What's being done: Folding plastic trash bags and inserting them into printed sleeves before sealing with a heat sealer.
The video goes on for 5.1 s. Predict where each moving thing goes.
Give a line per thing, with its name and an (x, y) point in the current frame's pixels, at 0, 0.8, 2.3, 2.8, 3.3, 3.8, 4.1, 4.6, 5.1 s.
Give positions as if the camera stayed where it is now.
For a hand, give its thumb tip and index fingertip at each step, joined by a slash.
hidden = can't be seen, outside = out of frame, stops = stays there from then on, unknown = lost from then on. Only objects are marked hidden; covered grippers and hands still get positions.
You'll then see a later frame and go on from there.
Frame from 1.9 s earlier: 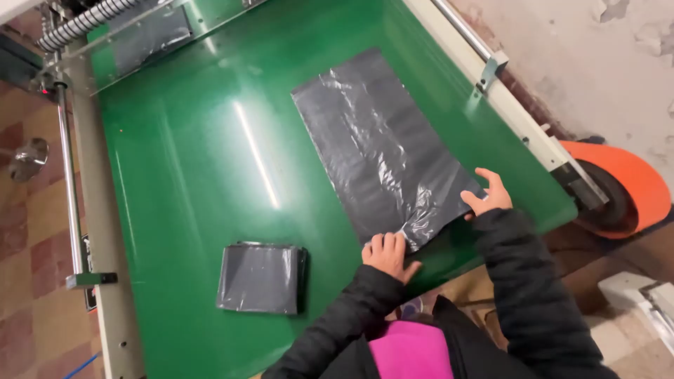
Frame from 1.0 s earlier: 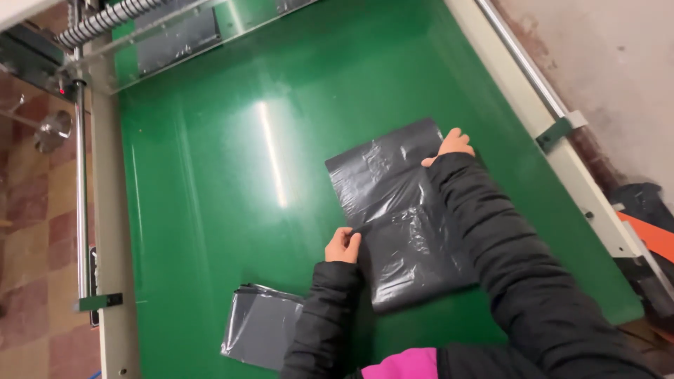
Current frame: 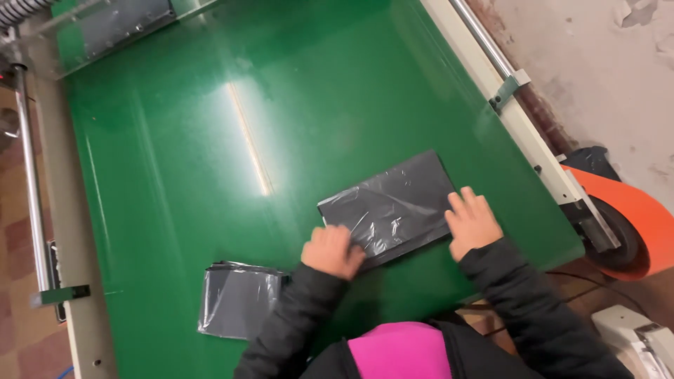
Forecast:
stack of black trash bags: (390, 211) (415, 274) (438, 293) (431, 330) (359, 347) (358, 332) (364, 335) (371, 362) hidden
yellow printed plastic sleeve: hidden hidden outside (353, 298) (321, 315) (321, 303) (329, 309) outside (327, 356)
left hand: (358, 248)/(346, 235) (381, 267)/(364, 255) (239, 365)/(238, 361) (376, 287)/(372, 286) (362, 311)/(363, 306) (313, 312)/(314, 297) (320, 315)/(319, 298) (320, 325)/(317, 322) outside
right hand: (454, 234)/(444, 215) (453, 285)/(444, 280) (458, 286)/(454, 268) (456, 329)/(450, 310) (372, 313)/(378, 297) (394, 302)/(395, 306) (386, 276)/(388, 280) outside (369, 280)/(383, 259)

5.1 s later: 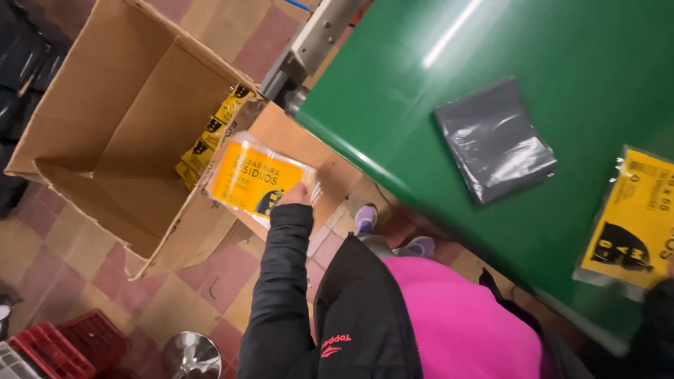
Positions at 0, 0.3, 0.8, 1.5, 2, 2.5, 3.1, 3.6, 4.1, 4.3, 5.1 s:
folded stack of black trash bags: (495, 140) (503, 148) (453, 174) (472, 257) (468, 256) (416, 248) (390, 241) (397, 242) (418, 209) (454, 139) hidden
yellow printed plastic sleeve: (261, 181) (266, 192) (264, 190) (431, 149) (432, 155) (427, 149) (382, 163) (421, 173) (432, 182) (489, 130) (538, 193)
left hand: (307, 189)/(304, 190) (303, 206)/(293, 207) (299, 206)/(299, 204) (443, 193)/(440, 187) (441, 194)/(439, 190) (444, 198)/(443, 193) (353, 214)/(349, 213) (369, 201)/(369, 204) (371, 197)/(366, 215) (407, 128)/(408, 150) (559, 228)/(578, 183)
right hand: (616, 213)/(638, 206) (527, 160)/(563, 146) (466, 189)/(496, 166) (501, 273)/(508, 250) (494, 272)/(500, 250) (432, 245)/(429, 219) (420, 194)/(419, 202) (436, 222)/(433, 229) (470, 199)/(469, 205) (542, 111)/(544, 124) (561, 231)/(562, 240)

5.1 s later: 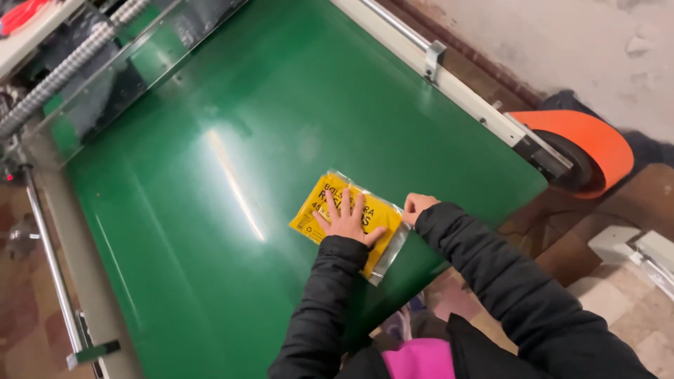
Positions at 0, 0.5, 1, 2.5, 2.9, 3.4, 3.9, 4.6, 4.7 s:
yellow printed plastic sleeve: (363, 246) (396, 217) (658, 348) outside outside outside outside stops
yellow printed plastic sleeve: (350, 223) (359, 208) (567, 343) (627, 326) (627, 324) (663, 336) outside stops
left hand: (384, 228)/(360, 193) (393, 232)/(371, 192) (563, 327)/(579, 310) (649, 279)/(622, 272) (646, 272)/(624, 268) outside/(664, 281) outside outside outside
right hand: (400, 214)/(409, 216) (410, 219)/(412, 221) outside outside outside outside outside outside outside

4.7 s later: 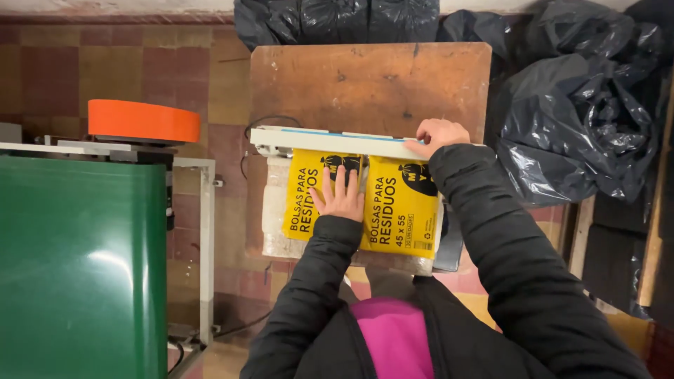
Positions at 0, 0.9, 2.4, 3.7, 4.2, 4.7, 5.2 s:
yellow printed plastic sleeve: (402, 206) (402, 206) (402, 206) (402, 206) (402, 206) (405, 221) (339, 263)
yellow printed plastic sleeve: (322, 196) (322, 196) (322, 196) (328, 200) (325, 208) (330, 234) outside
white heat sealer arm with black handle: (373, 144) (375, 148) (372, 144) (373, 146) (390, 155) stops
left hand: (359, 192)/(351, 171) (348, 199)/(332, 176) (337, 219)/(328, 206) (329, 205)/(290, 181) (320, 211)/(286, 196) (321, 240)/(308, 220) outside
right hand: (407, 145)/(423, 139) (408, 149)/(422, 143) (409, 146)/(423, 142) (412, 147)/(425, 144) (457, 198)/(451, 205) (415, 226)/(414, 211) (352, 272)/(348, 260)

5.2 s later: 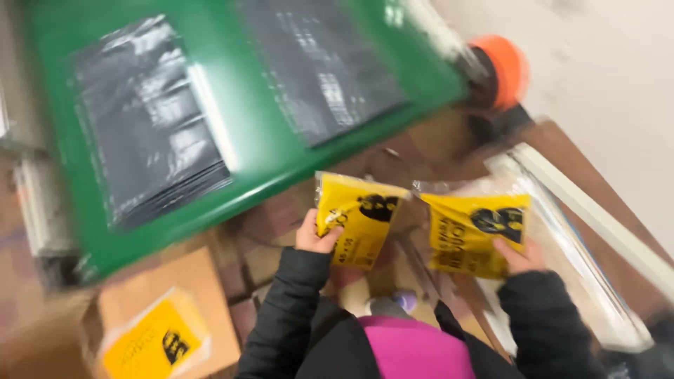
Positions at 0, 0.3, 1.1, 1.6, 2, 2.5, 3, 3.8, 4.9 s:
yellow printed plastic sleeve: (476, 232) (395, 169) hidden hidden hidden hidden hidden hidden hidden
yellow printed plastic sleeve: (356, 219) (243, 254) outside outside hidden hidden hidden hidden hidden
stack of black trash bags: (150, 121) (150, 121) (150, 121) (150, 121) (150, 121) (145, 141) (152, 161) (201, 176) (218, 199)
left hand: (340, 227)/(332, 215) (237, 277)/(222, 267) outside outside outside (190, 233)/(156, 218) (198, 254)/(186, 246) (131, 212)/(128, 210) (99, 217)/(90, 222)
right hand: (497, 242)/(496, 234) (405, 177)/(395, 169) (246, 348)/(246, 350) (282, 303)/(281, 305) (250, 183)/(253, 177) (218, 165)/(235, 168) (213, 223)/(223, 222) (184, 112)/(201, 103) (256, 160)/(229, 159)

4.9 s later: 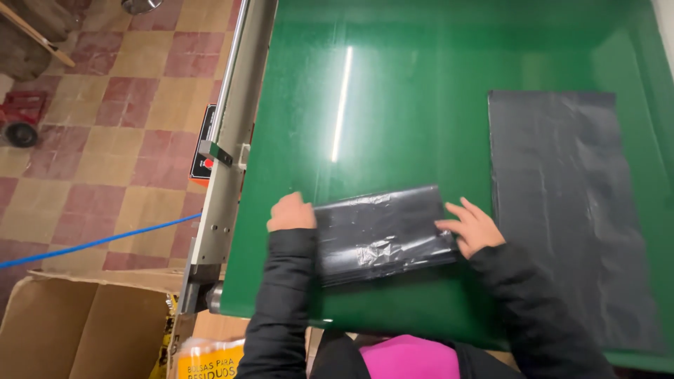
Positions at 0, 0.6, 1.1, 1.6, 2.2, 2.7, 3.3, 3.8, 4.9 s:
stack of black trash bags: (381, 234) (384, 256) (374, 269) (329, 292) (311, 284) stops
stack of black trash bags: (569, 211) (569, 211) (569, 211) (569, 211) (483, 212) (466, 196) (457, 190) (485, 213) (476, 268)
left hand: (308, 205)/(300, 206) (360, 314)/(348, 263) (353, 286)/(352, 282) (377, 284)/(364, 272) (467, 322)/(462, 309) (421, 207)/(415, 205) (413, 204)/(408, 202) (416, 197)/(408, 199) (468, 333)/(468, 327)
right hand: (457, 235)/(434, 220) (427, 244)/(433, 220) (402, 297)/(395, 286) (545, 256)/(578, 250) (556, 274)/(569, 245) (522, 169)/(531, 178) (476, 134)/(483, 127) (555, 230)/(548, 216) (470, 332)/(452, 302)

